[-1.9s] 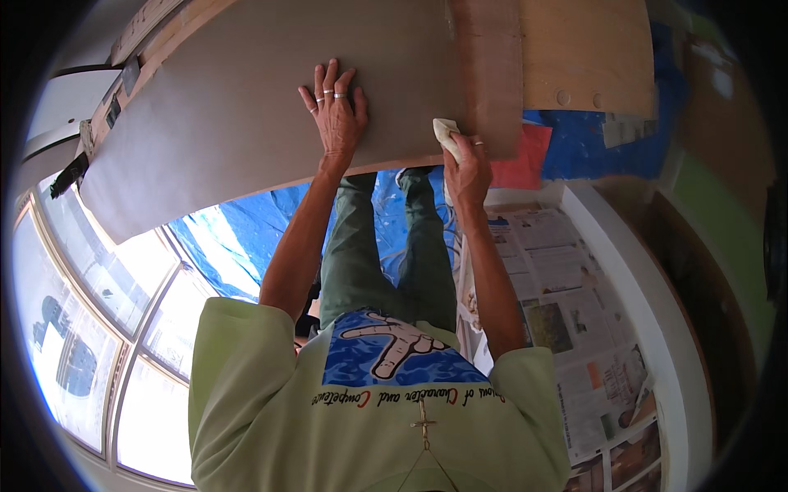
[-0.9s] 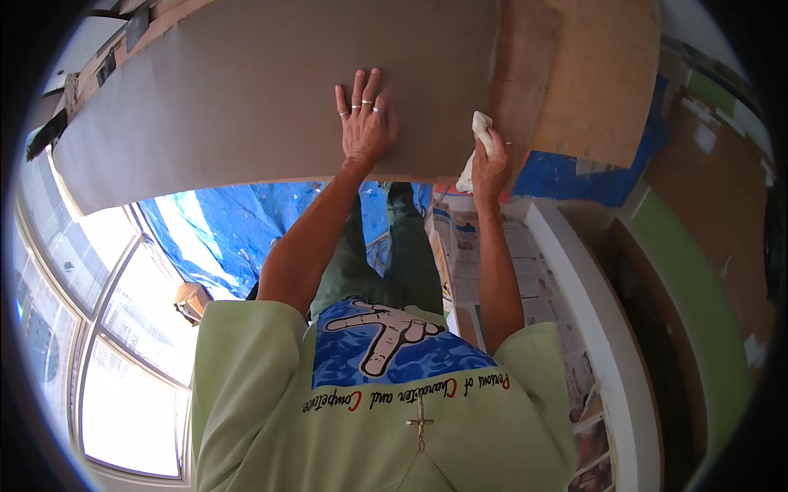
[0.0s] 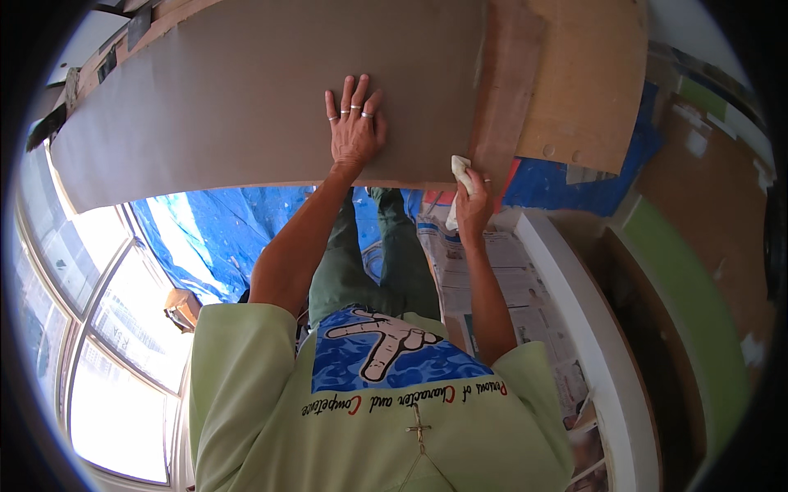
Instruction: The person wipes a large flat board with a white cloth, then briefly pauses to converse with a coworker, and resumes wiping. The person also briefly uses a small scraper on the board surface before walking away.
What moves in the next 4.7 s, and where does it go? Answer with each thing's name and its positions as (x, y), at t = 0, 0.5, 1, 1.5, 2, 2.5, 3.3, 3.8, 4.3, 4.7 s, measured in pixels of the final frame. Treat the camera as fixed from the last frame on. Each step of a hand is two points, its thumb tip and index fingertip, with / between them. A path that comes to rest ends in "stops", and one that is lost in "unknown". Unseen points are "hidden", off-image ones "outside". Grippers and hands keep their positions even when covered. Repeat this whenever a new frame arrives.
white cloth rag: (462, 177) (468, 148) (481, 82) (488, 50) (489, 51) (486, 81) (489, 86) (481, 73) (479, 159) (461, 191)
right hand: (464, 164)/(470, 155) (464, 155)/(470, 144) (478, 80)/(485, 71) (482, 56)/(490, 46) (484, 52)/(493, 43) (486, 65)/(492, 54) (486, 83)/(494, 75) (476, 73)/(483, 62) (468, 173)/(481, 152) (481, 183)/(476, 179)

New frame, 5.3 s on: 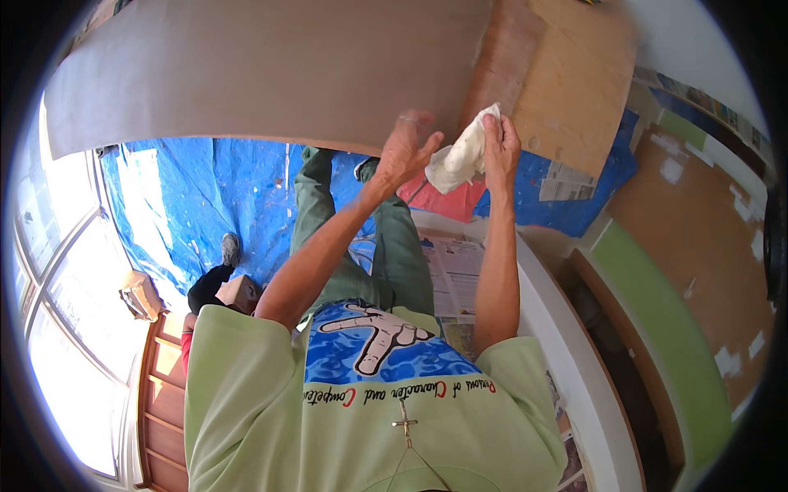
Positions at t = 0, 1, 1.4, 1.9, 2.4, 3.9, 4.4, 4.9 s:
white cloth rag: (465, 151) (473, 107) (475, 100) (481, 76) (449, 150) (449, 160) (441, 183) (449, 162)
left hand: (438, 139)/(424, 121) (351, 89)/(349, 66) (351, 88)/(349, 64) (351, 87)/(349, 63) (350, 86)/(347, 63) (345, 80)/(342, 58) stops
right hand: (488, 116)/(479, 118) (486, 53)/(494, 53) (486, 55)/(492, 57) (488, 46)/(495, 46) (455, 122)/(459, 118) (455, 146)/(460, 141) stops

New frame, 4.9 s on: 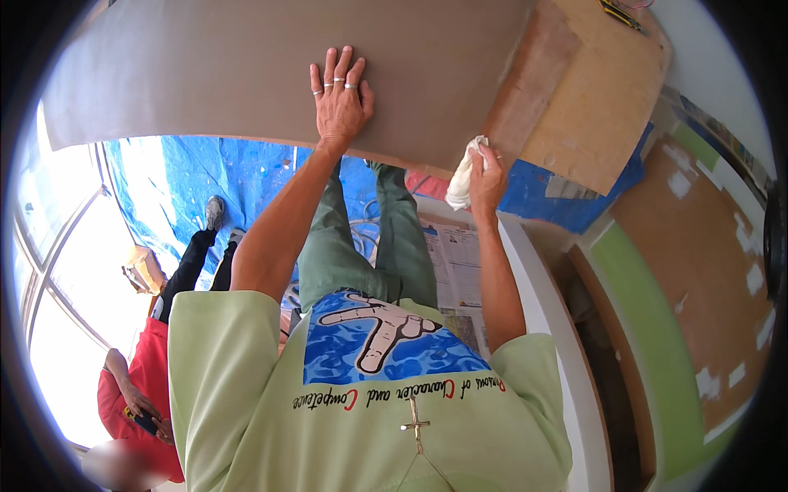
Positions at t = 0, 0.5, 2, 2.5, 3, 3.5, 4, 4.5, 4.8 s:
white cloth rag: (464, 173) (450, 176) (384, 152) (366, 209) (214, 295) (175, 356) (154, 384) (145, 353) (145, 341)
left hand: (363, 84)/(361, 60) (362, 84)/(360, 59) (401, 141)/(402, 112) (342, 212)/(350, 177) (195, 310)/(193, 282) (156, 371)/(145, 353) (149, 388)/(137, 372) (142, 354)/(136, 336) (148, 360)/(140, 346)
right hand: (471, 156)/(475, 152) (463, 154)/(466, 148) (419, 112)/(406, 94) (331, 170)/(323, 168) (155, 479)/(159, 463) outside (154, 387)/(145, 391) (157, 360)/(153, 361) (140, 305)/(141, 295)

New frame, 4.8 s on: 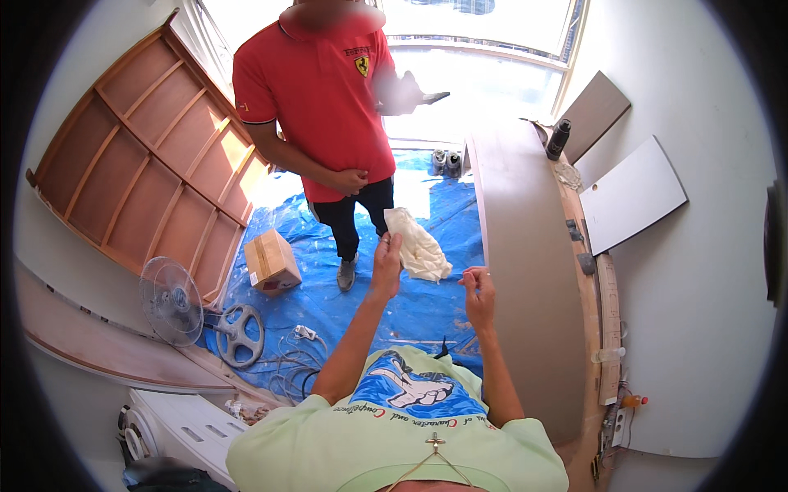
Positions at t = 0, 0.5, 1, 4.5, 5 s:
white cloth rag: (417, 246) (428, 250) (412, 250) (430, 301) (413, 306)
right hand: (464, 275)/(465, 276) (439, 273)/(429, 275) (451, 302)/(445, 300) (431, 292)/(431, 288) (415, 297)/(416, 294)

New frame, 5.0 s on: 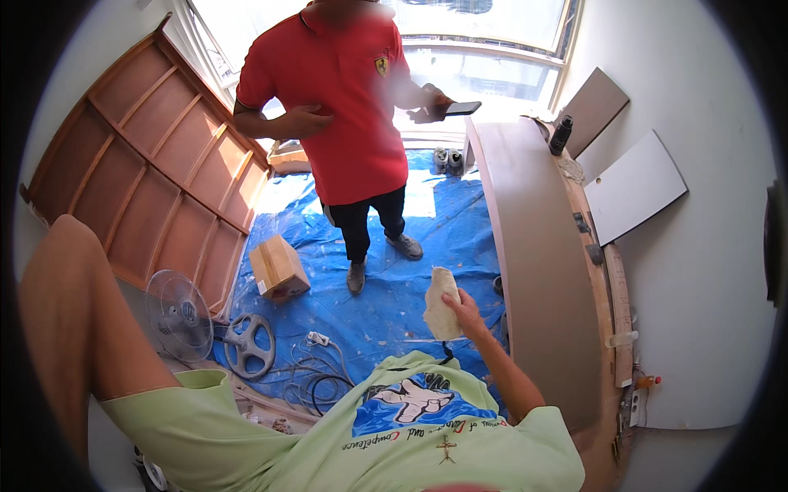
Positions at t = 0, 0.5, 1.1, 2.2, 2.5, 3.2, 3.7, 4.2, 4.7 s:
white cloth rag: (442, 305) (475, 327) (519, 390) (437, 350) (440, 355) (434, 356) (444, 347) (446, 321) (523, 368)
right hand: (444, 296)/(443, 292) (480, 319)/(480, 313) (524, 390)/(521, 377) (537, 346)/(535, 332) (510, 352)/(508, 332) (504, 123)/(428, 39) (563, 226)/(500, 185) (511, 298)/(514, 211) (540, 360)/(525, 354)

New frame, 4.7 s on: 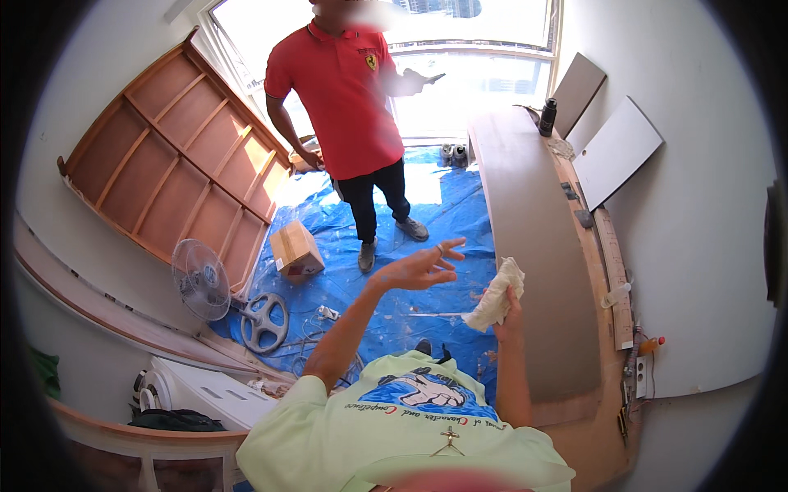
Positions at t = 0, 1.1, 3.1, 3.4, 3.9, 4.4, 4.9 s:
white cloth rag: (496, 295) (501, 331) (543, 409) (543, 400) (534, 396) (565, 397) (569, 395)
left hand: (451, 273)/(461, 234) (462, 357)/(467, 349) (508, 398)/(514, 393) (535, 380)/(546, 364) (524, 382)/(544, 363) stops
right hand: (511, 286)/(498, 282) (504, 319)/(497, 314) (543, 399)/(544, 400) (543, 393)/(549, 394) (532, 397)/(536, 396) (566, 396)/(568, 399) (565, 396)/(568, 395)

